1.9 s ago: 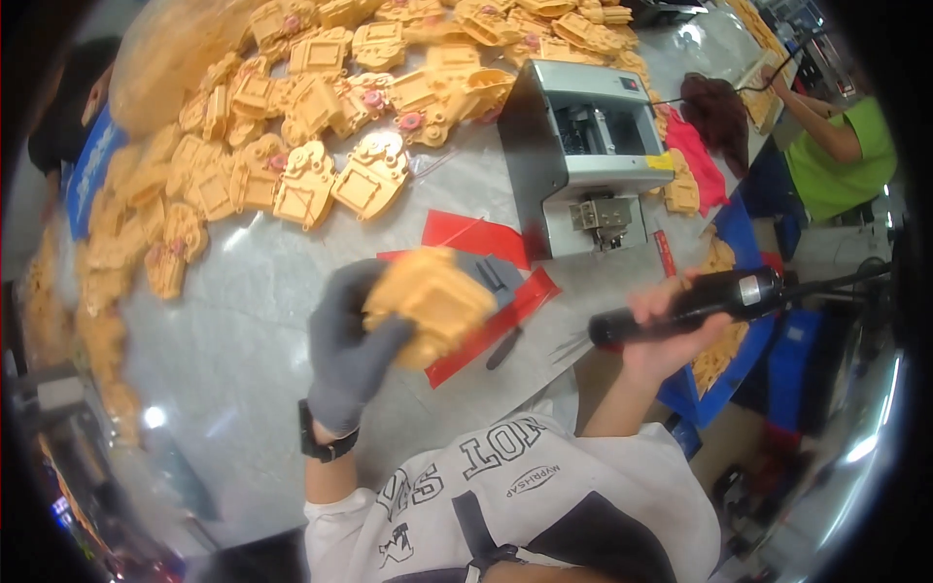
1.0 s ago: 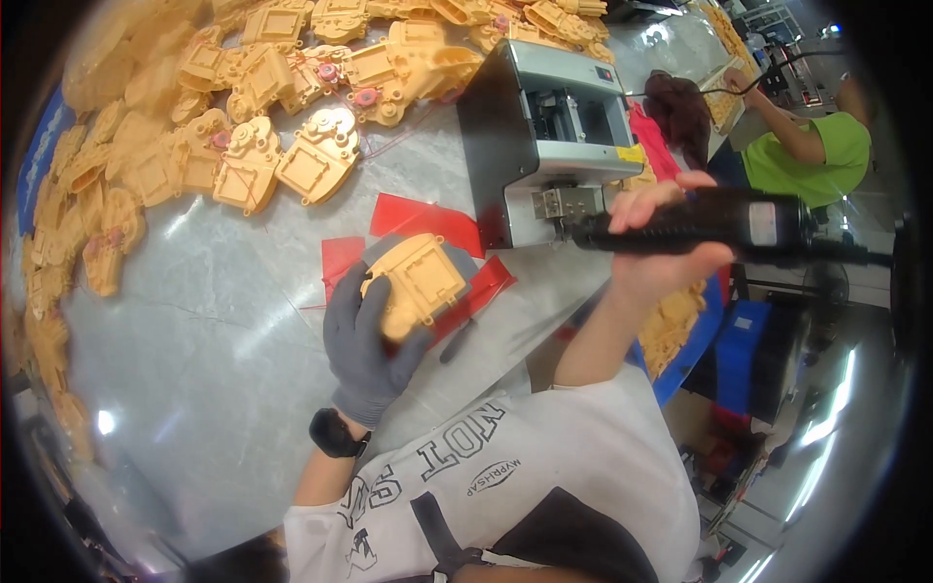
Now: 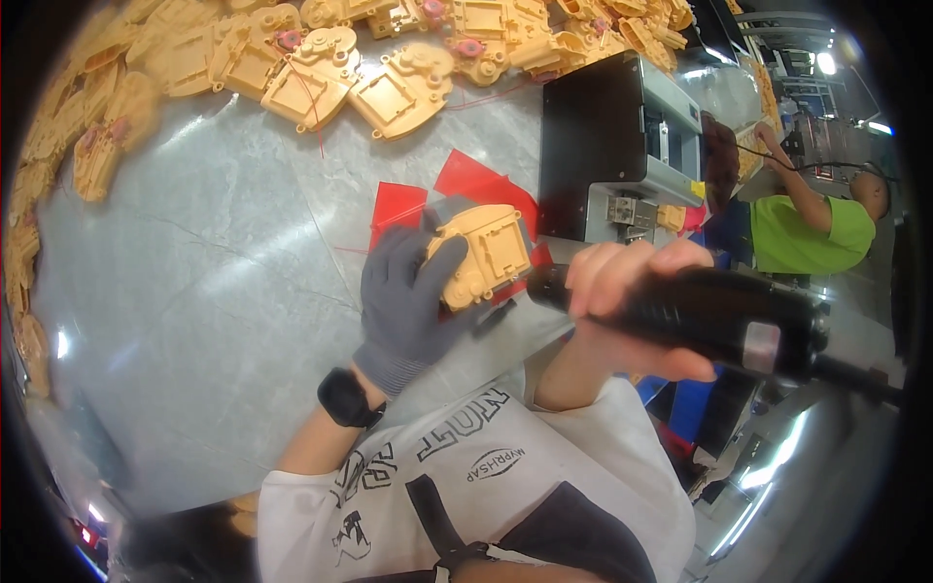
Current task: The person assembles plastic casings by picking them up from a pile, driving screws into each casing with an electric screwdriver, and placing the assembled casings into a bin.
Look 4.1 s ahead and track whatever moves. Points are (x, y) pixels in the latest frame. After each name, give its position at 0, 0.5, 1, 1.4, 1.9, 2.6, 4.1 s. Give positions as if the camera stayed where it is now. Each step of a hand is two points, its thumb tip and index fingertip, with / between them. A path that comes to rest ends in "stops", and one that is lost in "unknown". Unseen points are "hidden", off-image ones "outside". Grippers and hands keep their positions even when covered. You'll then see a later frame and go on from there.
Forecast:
black electric screwdriver: (685, 310) (673, 322) (737, 263) (691, 361) (622, 371) (618, 350) (661, 252)
left hand: (472, 299)/(457, 241) (469, 301)/(456, 240) (462, 302)/(448, 239) (457, 301)/(452, 238) (463, 301)/(458, 240) (465, 302)/(461, 240) (476, 303)/(437, 227)
right hand: (689, 408)/(670, 251) (657, 422)/(654, 273) (780, 317)/(757, 227) (726, 443)/(725, 310) (636, 479)/(628, 313) (631, 457)/(608, 302) (717, 368)/(643, 145)

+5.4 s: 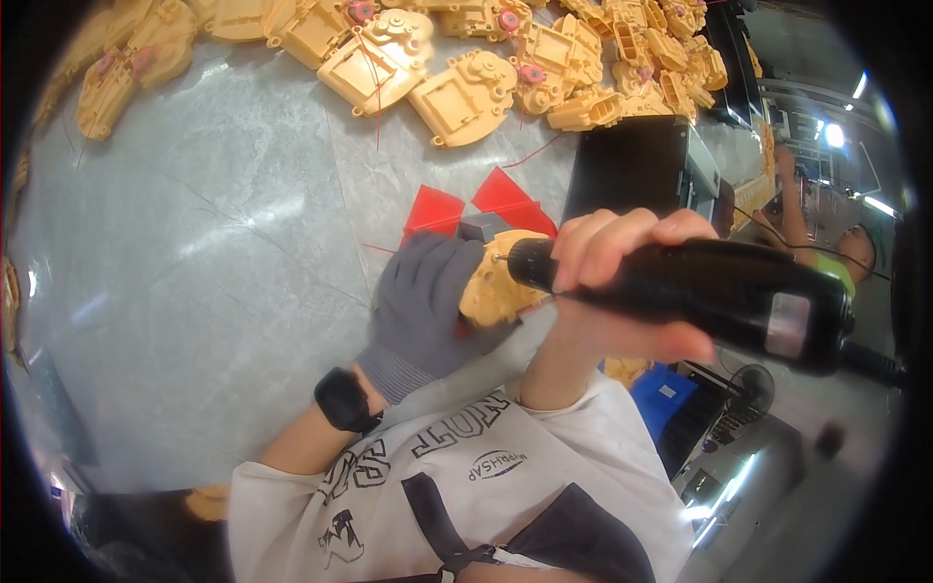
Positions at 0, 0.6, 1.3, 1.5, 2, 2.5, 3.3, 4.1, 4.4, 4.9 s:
black electric screwdriver: (685, 287) (700, 304) (671, 343) (671, 340) (674, 369) (674, 352) (671, 352) (673, 363) (669, 355) (724, 367)
yellow plastic casing: (506, 275) (501, 261) (214, 499) hidden hidden hidden hidden hidden hidden hidden
yellow plastic casing: (376, 61) (376, 61) (376, 61) (376, 61) (381, 67) (396, 119) (402, 173) (461, 380) (483, 266) (486, 273)
left hand: (492, 318)/(478, 247) (485, 269)/(461, 223) (214, 513)/(203, 498) (168, 491)/(150, 488) (395, 78)/(412, 33) (381, 153)/(343, 117) (389, 232)/(399, 168) (466, 420)/(506, 329) (489, 313)/(516, 238) (490, 312)/(510, 228)
right hand: (705, 385)/(671, 220) (758, 348)/(731, 255) (713, 389)/(723, 301) (709, 380)/(707, 298) (706, 391)/(705, 339) (707, 378)/(699, 321) (704, 378)/(693, 320) (709, 393)/(698, 331) (705, 385)/(692, 322) (744, 419)/(758, 341)

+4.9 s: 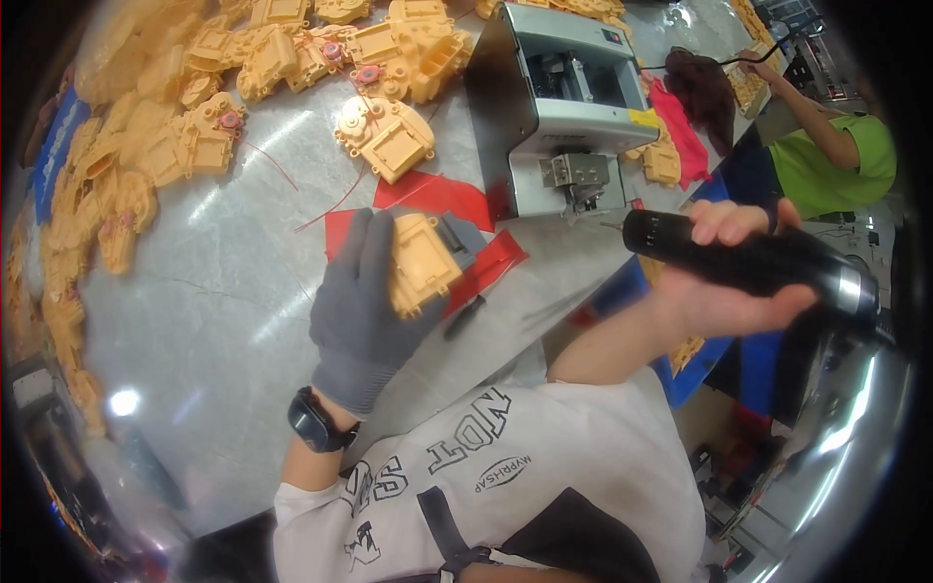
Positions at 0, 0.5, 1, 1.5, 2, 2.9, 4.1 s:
black electric screwdriver: (751, 262) (742, 230) (708, 183) (618, 283) (555, 247) (554, 287) (566, 275)
yellow plastic casing: (415, 264) (429, 246) (418, 254) (425, 253) stops
left hand: (431, 300)/(386, 215) (439, 278)/(400, 197) (440, 290)/(400, 213) (431, 298)/(388, 242) (432, 302)/(389, 246) (438, 321)/(418, 308) (435, 321)/(409, 289)
right hand: (807, 331)/(784, 203) (798, 282)/(758, 164) (748, 203)/(691, 120) (693, 399)/(613, 172) (617, 347)/(535, 157) (696, 350)/(552, 172) (698, 319)/(596, 182)

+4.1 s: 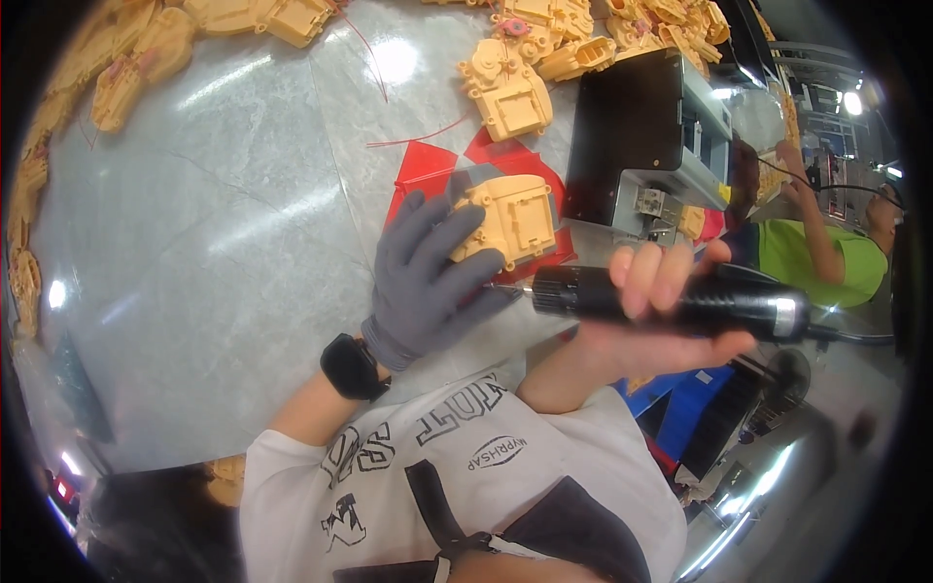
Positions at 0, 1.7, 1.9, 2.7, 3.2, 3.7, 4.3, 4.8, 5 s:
black electric screwdriver: (674, 299) (698, 293) (696, 283) (763, 261) (661, 381) (647, 369) (656, 351) (763, 261) (731, 304)
left hand: (494, 294)/(495, 255) (490, 278)/(489, 210) (487, 277)/(488, 208) (472, 273)/(478, 207) (471, 280)/(479, 204) (479, 284)/(487, 207) (478, 285)/(487, 214) (477, 270)/(472, 196) (482, 263)/(466, 182)
right hand: (751, 360)/(731, 246) (723, 398)/(718, 237) (724, 391)/(709, 222) (794, 295)/(775, 219) (668, 487)/(717, 326) (625, 474)/(671, 302) (614, 444)/(641, 259) (793, 292)/(768, 217) (758, 351)/(750, 258)

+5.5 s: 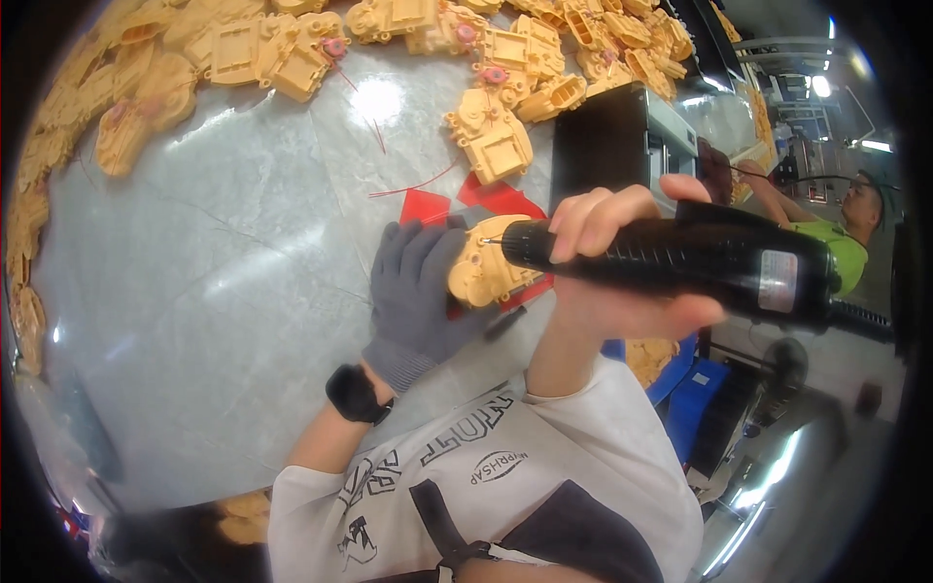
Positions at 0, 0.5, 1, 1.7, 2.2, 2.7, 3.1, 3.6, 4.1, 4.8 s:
black electric screwdriver: (674, 259) (644, 213) (648, 229) (651, 526) (656, 499) (712, 342) (681, 250) (643, 236) (641, 223) (629, 206)
yellow plastic casing: (493, 261) (491, 262) (493, 263) (515, 333) (496, 302) (505, 256) (496, 257) stops
left hand: (482, 302)/(459, 232) (482, 304)/(459, 235) (490, 301)/(464, 229) (454, 352)/(504, 327) (462, 318)/(473, 266) (499, 255)/(477, 199) (494, 267)/(477, 199) (494, 280)/(476, 211) (499, 271)/(479, 215) (499, 266)/(484, 212)
right hand: (720, 359)/(670, 166) (696, 307)/(617, 145) (696, 291)/(635, 171) outside (687, 563)/(691, 567) (759, 421)/(779, 293) (737, 289)/(663, 140) (715, 296)/(648, 139) (732, 277)/(660, 138) (713, 247)/(625, 118)

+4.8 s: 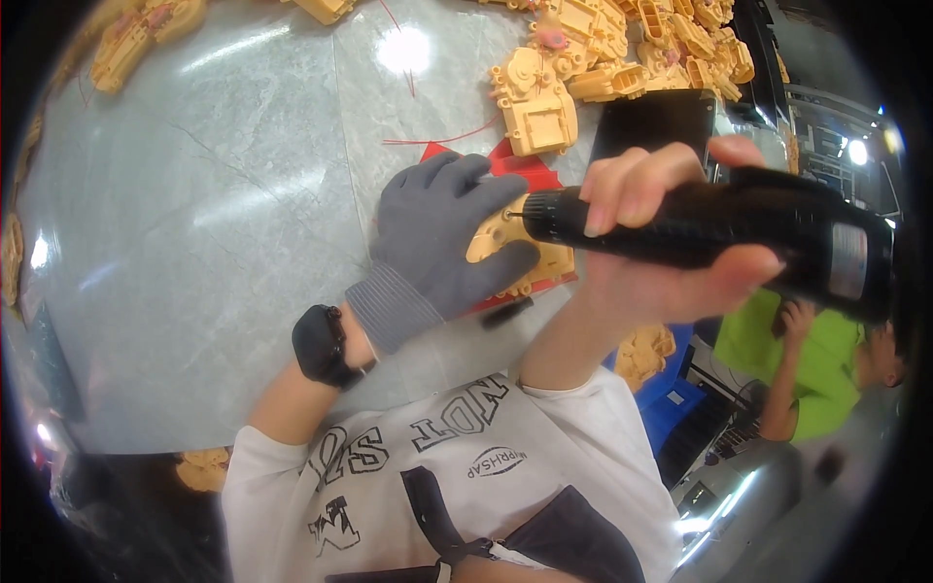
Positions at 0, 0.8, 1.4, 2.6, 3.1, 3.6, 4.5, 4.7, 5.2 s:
black electric screwdriver: (707, 230) (736, 372) (731, 343) (754, 361) (765, 358) (729, 393) (714, 352) (706, 344) (735, 360)
yellow plastic casing: (520, 245) (561, 268) (198, 483) hidden hidden hidden hidden hidden hidden
yellow plastic casing: (534, 102) (534, 102) (534, 102) (555, 250) (522, 242) stops
left hand: (520, 252)/(515, 189) (526, 273)/(505, 233) (197, 500)/(188, 478) (527, 292)/(577, 190) (504, 308)/(518, 206) (483, 283)/(501, 207) (492, 293)/(504, 210) (490, 294)/(499, 210) (481, 281)/(503, 213)
right hand: (784, 306)/(724, 129) (783, 433)/(808, 355) (775, 366)/(774, 295) (775, 381)/(777, 325) (786, 372)/(795, 312) (741, 443)/(775, 345) (715, 388)/(742, 293) (661, 382)/(713, 301) (729, 363)/(774, 330)

